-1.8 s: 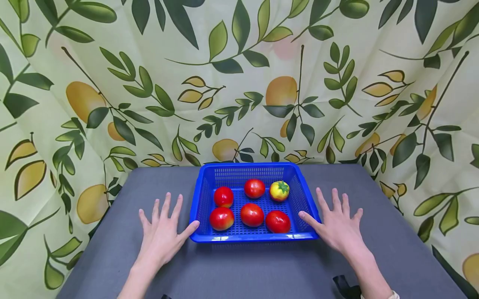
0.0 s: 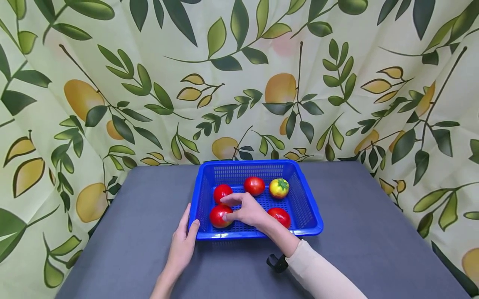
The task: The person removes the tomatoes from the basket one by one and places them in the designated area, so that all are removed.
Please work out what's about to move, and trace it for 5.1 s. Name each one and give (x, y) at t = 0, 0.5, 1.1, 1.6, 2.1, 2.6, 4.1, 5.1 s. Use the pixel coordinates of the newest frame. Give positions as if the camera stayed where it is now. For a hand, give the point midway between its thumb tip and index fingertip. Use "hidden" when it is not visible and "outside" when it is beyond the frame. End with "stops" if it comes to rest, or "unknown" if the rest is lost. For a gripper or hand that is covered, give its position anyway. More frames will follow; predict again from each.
red and yellow tomato: (221, 217) (219, 216) (219, 217) (216, 222) (216, 222) (217, 218) (216, 211) (245, 198)
right hand: (223, 211) (220, 216) (220, 219) (219, 223) (218, 223) (216, 218) (217, 210) (250, 196)

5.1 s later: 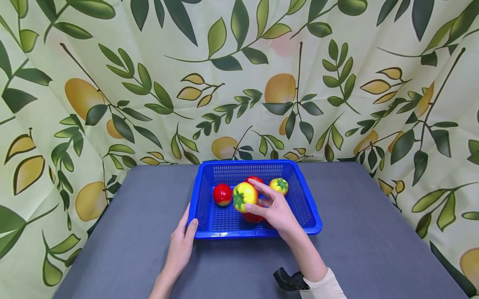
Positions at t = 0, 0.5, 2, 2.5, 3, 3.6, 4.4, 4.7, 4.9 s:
red and yellow tomato: (245, 197) (264, 197) (338, 196) (325, 202) stops
right hand: (249, 195) (269, 195) (347, 193) (332, 200) stops

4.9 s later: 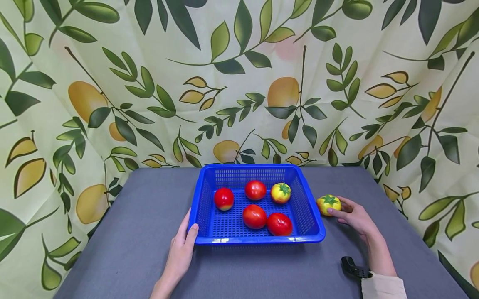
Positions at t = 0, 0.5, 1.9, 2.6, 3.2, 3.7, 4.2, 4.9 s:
red and yellow tomato: (254, 217) (254, 217) (254, 217) (254, 217) (245, 228) (246, 226) (245, 227) (235, 227)
right hand: (337, 205) (338, 205) (327, 183) (253, 211) (250, 226) (250, 227) (250, 228) (234, 230)

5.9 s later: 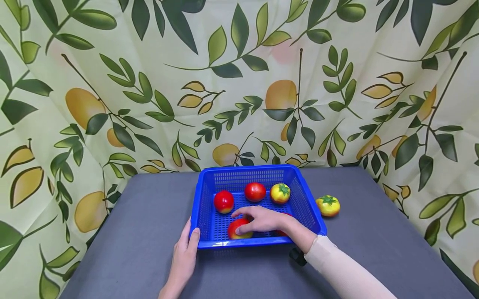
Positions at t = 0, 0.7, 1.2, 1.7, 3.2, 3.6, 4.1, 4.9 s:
red and yellow tomato: (240, 229) (239, 225) (239, 224) (239, 224) (254, 211) (270, 205) (283, 206) (313, 204)
right hand: (236, 227) (235, 220) (238, 222) (237, 222) (257, 205) (275, 200) (291, 202) (324, 201)

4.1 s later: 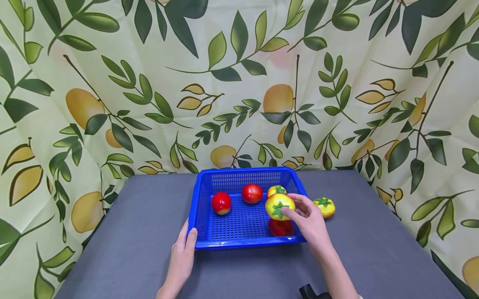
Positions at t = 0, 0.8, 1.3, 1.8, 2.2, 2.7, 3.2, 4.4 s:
red and yellow tomato: (280, 207) (309, 205) (323, 204) (353, 203) (354, 199) (351, 202) (350, 207) (348, 207)
right hand: (287, 203) (320, 202) (334, 202) (363, 202) (363, 197) (362, 200) (361, 204) (360, 206)

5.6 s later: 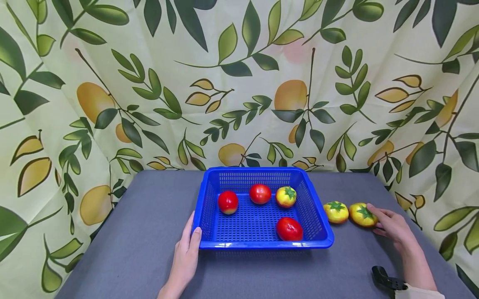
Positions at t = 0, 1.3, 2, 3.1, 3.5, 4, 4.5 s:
right hand: (378, 211) (382, 211) (380, 191) (280, 214) (277, 222) (277, 228) (277, 231)

